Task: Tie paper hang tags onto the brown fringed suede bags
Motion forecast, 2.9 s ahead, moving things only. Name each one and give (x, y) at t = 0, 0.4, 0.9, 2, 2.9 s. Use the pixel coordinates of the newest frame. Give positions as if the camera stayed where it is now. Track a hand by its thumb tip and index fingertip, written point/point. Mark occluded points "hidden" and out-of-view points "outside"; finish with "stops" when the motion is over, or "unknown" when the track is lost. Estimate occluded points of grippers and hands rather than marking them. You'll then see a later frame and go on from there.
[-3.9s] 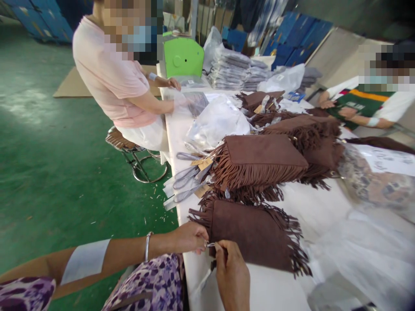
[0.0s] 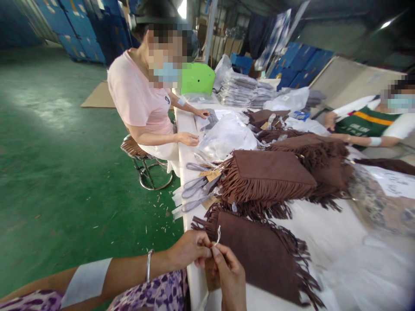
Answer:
left hand: (215, 254)/(210, 252) (216, 247)/(213, 250) (214, 252)/(212, 252) (209, 248)/(206, 249) (209, 275)/(223, 251)
right hand: (216, 248)/(212, 245) (218, 252)/(215, 250) (218, 254)/(213, 253) (219, 266)/(222, 263) (210, 267)/(204, 248)

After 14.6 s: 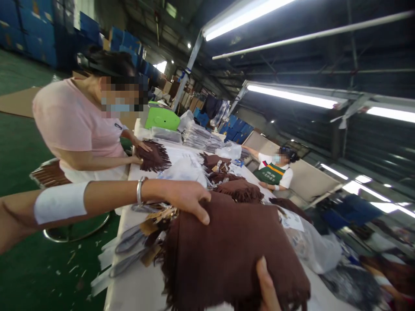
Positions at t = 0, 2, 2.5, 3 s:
brown fringed suede bag: (233, 251) (216, 218) stops

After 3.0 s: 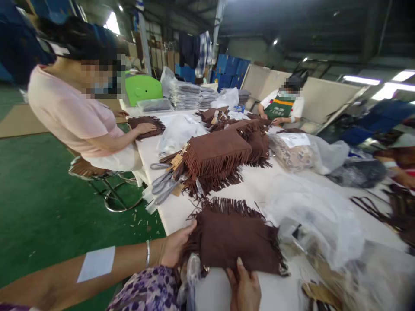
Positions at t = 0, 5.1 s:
brown fringed suede bag: (235, 240) (231, 213)
right hand: (242, 258)/(246, 255) (210, 229)/(210, 230)

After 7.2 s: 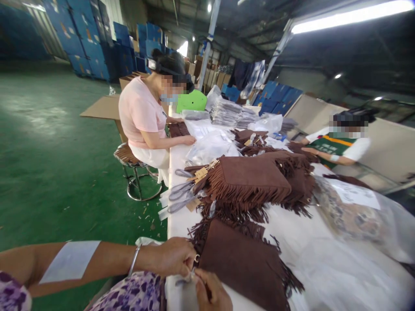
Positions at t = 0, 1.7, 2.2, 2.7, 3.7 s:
brown paper hang tag with string: hidden hidden hidden (203, 274) (200, 264)
left hand: (189, 279)/(188, 273) (201, 250)/(198, 253) (204, 248)/(197, 250) (191, 238)/(196, 236) (197, 252)/(198, 253)

